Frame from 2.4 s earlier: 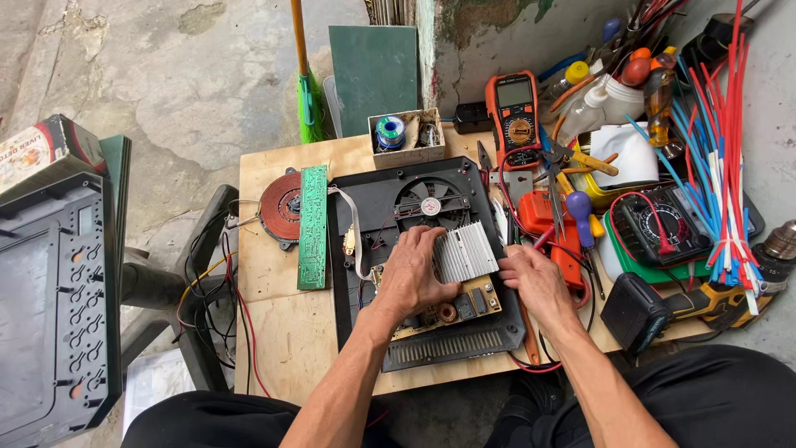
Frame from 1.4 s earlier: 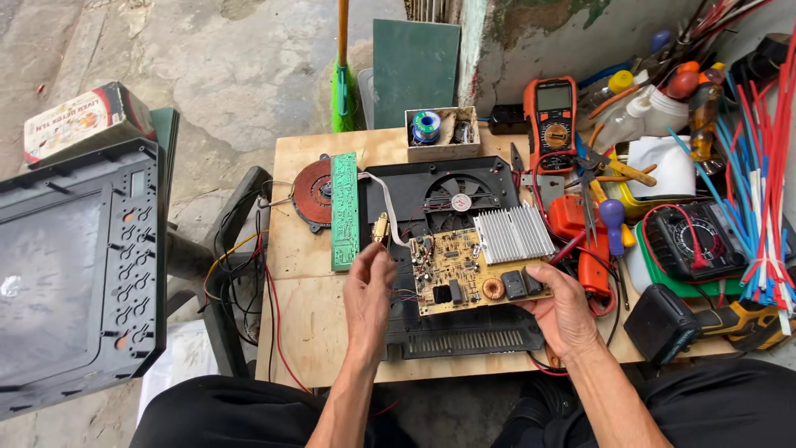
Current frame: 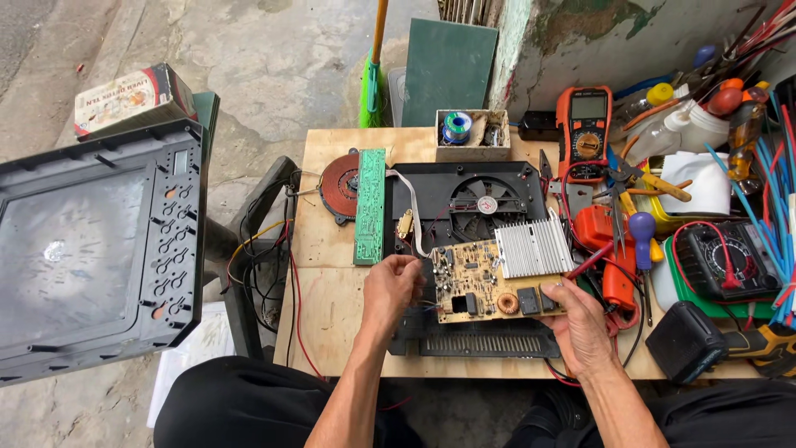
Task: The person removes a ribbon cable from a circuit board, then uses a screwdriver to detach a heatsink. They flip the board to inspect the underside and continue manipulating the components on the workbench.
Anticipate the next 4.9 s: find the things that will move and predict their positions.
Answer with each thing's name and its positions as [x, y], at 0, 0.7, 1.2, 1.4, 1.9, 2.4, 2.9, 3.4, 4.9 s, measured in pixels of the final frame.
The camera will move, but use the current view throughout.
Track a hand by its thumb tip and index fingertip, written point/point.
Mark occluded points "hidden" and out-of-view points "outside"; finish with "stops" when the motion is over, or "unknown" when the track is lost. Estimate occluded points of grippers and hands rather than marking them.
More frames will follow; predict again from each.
left hand: [418, 262]/[422, 266] [446, 177]/[437, 157] [437, 262]/[431, 267] [433, 261]/[427, 266] [427, 262]/[425, 255] [433, 265]/[423, 265] [432, 266]/[428, 263] [428, 259]/[421, 257] [426, 263]/[418, 261]
right hand: [546, 286]/[539, 280] [542, 289]/[538, 289] [541, 292]/[539, 292] [543, 293]/[538, 291] [539, 291]/[533, 286] [538, 292]/[533, 291] [539, 289]/[535, 291] [527, 291]/[528, 288] [525, 290]/[528, 295]

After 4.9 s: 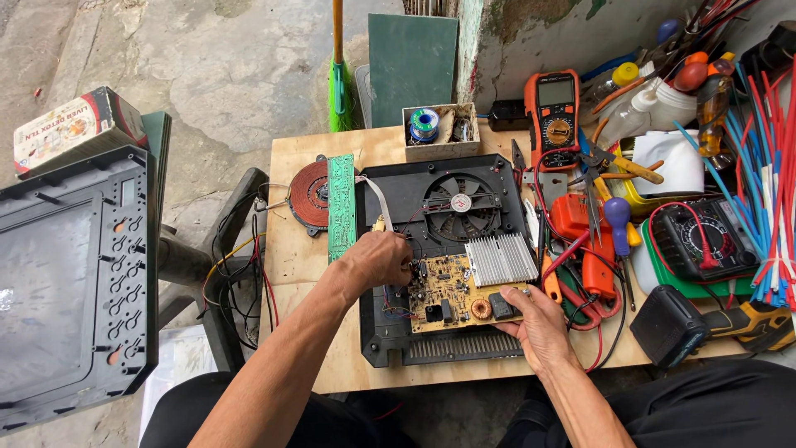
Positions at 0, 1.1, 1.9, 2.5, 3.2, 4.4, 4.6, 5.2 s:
left hand: [403, 270]/[395, 269] [407, 275]/[400, 267] [390, 287]/[391, 277] [382, 285]/[396, 271] [383, 324]/[389, 320] [414, 325]/[423, 324] [413, 324]/[422, 319] [412, 325]/[422, 316]
right hand: [504, 290]/[508, 293] [505, 292]/[509, 289] [506, 289]/[508, 298] [443, 292]/[435, 284] [469, 270]/[440, 254] [416, 326]/[424, 332] [426, 313]/[430, 310] [414, 317]/[409, 321]

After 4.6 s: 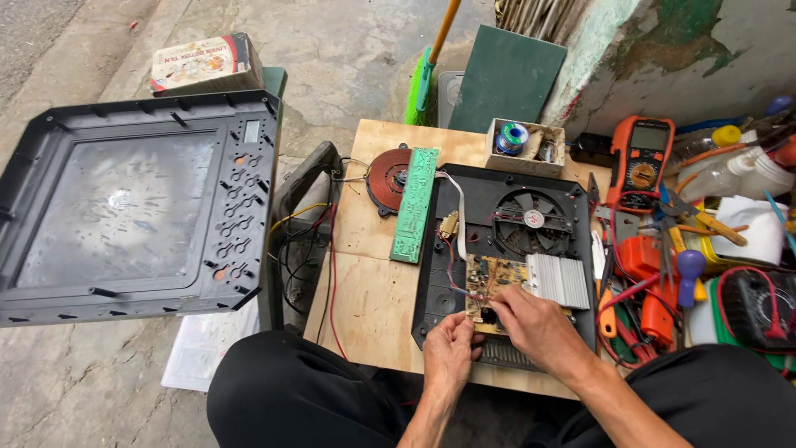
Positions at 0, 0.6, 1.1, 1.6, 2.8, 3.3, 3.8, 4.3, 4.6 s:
thin red and blue wires with connector: [455, 289] [449, 297] [450, 296] [450, 297] [450, 299] stops
right hand: [493, 309]/[498, 307] [482, 310]/[472, 313] [483, 307]/[474, 308] [482, 306]/[478, 308] [477, 311]/[471, 310] [470, 313]/[476, 315] [479, 316]/[480, 323] [471, 315]/[480, 321] [479, 317]/[478, 321]

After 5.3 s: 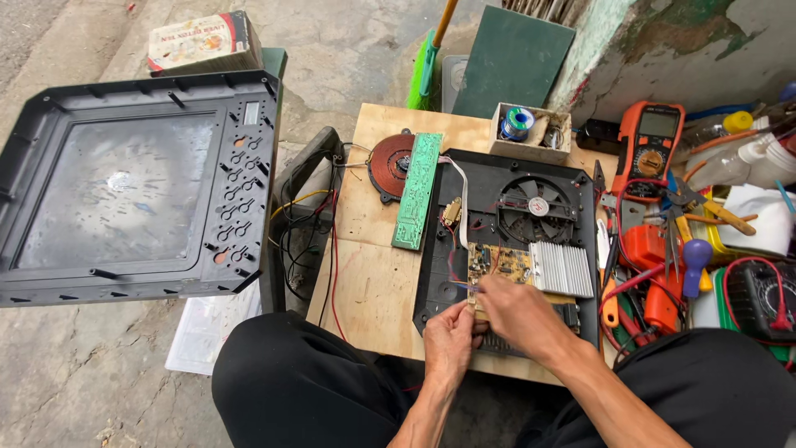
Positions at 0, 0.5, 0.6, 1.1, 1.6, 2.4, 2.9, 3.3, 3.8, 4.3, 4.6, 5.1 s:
yellow circuit board with silver heatsink: [526, 284] [525, 285] [526, 283] [523, 284] [536, 272] [536, 270] [536, 271] [532, 273] [533, 274] [519, 272] [521, 273] [533, 277]
white ribbon cable: [465, 197] [465, 197] [465, 197] [465, 197] [477, 186] [481, 184] [481, 185] [478, 183] [479, 184] [469, 187] stops
thin red and blue wires with connector: [454, 281] [441, 263] [443, 288] stops
left hand: [471, 306]/[483, 303] [460, 317]/[464, 318] [456, 321]/[458, 324] [481, 266]/[468, 256] [511, 244]/[507, 224] [504, 242]/[507, 212] [508, 245]/[508, 215] [504, 245]/[507, 216] [505, 248]/[507, 217] [472, 236]/[471, 226] [474, 232]/[471, 230] [479, 224]/[474, 220]
right hand: [481, 299]/[486, 304] [407, 298]/[419, 287] [421, 275]/[437, 266] [527, 278]/[540, 240] [524, 230]/[520, 210] [510, 226]/[502, 206] [510, 227]/[507, 215] [508, 228]/[508, 215] [512, 231]/[509, 217] [546, 250]/[564, 229] [513, 236]/[513, 217] [519, 240]/[520, 243]

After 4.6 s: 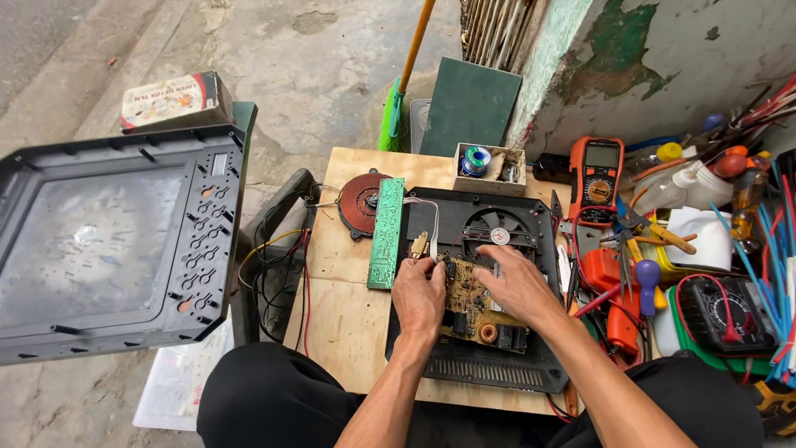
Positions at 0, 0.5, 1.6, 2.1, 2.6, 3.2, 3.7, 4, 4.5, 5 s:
yellow circuit board with silver heatsink: [488, 305] [498, 309] [499, 298] [495, 296] [494, 297] [494, 285] [488, 278] [499, 286] [494, 274] [379, 255]
white ribbon cable: [437, 224] [435, 219] [432, 213] [431, 212] [429, 215] [425, 219] [398, 230] [426, 223] stops
left hand: [441, 267]/[439, 265] [444, 259]/[440, 255] [443, 250]/[434, 256] [442, 251]/[435, 258] [441, 249]/[437, 257] [430, 264]/[425, 271] [364, 282]/[359, 259] [428, 259]/[424, 240] [441, 248]/[465, 248] [352, 221]/[355, 247]
right hand: [476, 269]/[476, 250] [482, 273]/[484, 276] [459, 263]/[460, 249] [458, 260]/[459, 253] [456, 260]/[457, 255] [459, 257]/[464, 247] [498, 308]/[515, 265] [520, 303]/[511, 291] [531, 291]/[519, 291] [518, 272]/[520, 269]

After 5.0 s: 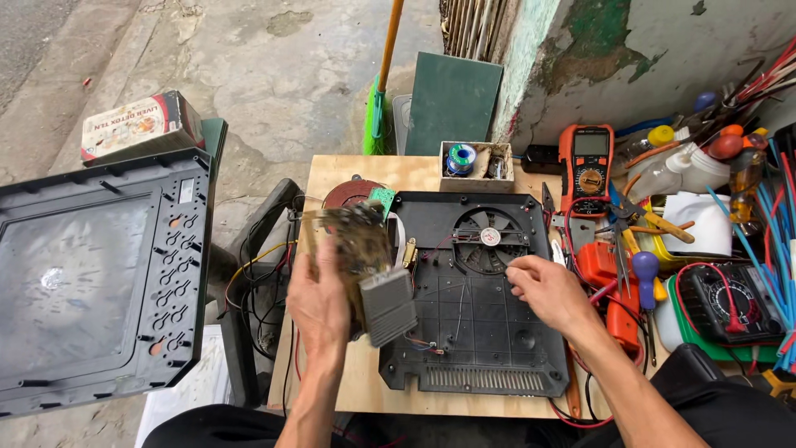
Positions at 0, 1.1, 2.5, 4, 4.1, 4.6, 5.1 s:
yellow circuit board with silver heatsink: [358, 271] [411, 279] [445, 264] [447, 260] [446, 260] [432, 271] [450, 261]
left hand: [326, 239]/[333, 264] [347, 260]/[374, 257] [407, 269]/[410, 254] [415, 276]/[417, 265] [431, 279]/[436, 271] [432, 281]/[435, 278] [462, 316]/[442, 278]
right hand: [508, 274]/[511, 269] [451, 307]/[432, 301] [486, 296]/[472, 282] [476, 296]/[467, 279] [473, 298]/[465, 278] [465, 311]/[457, 294] [477, 284]/[463, 289]

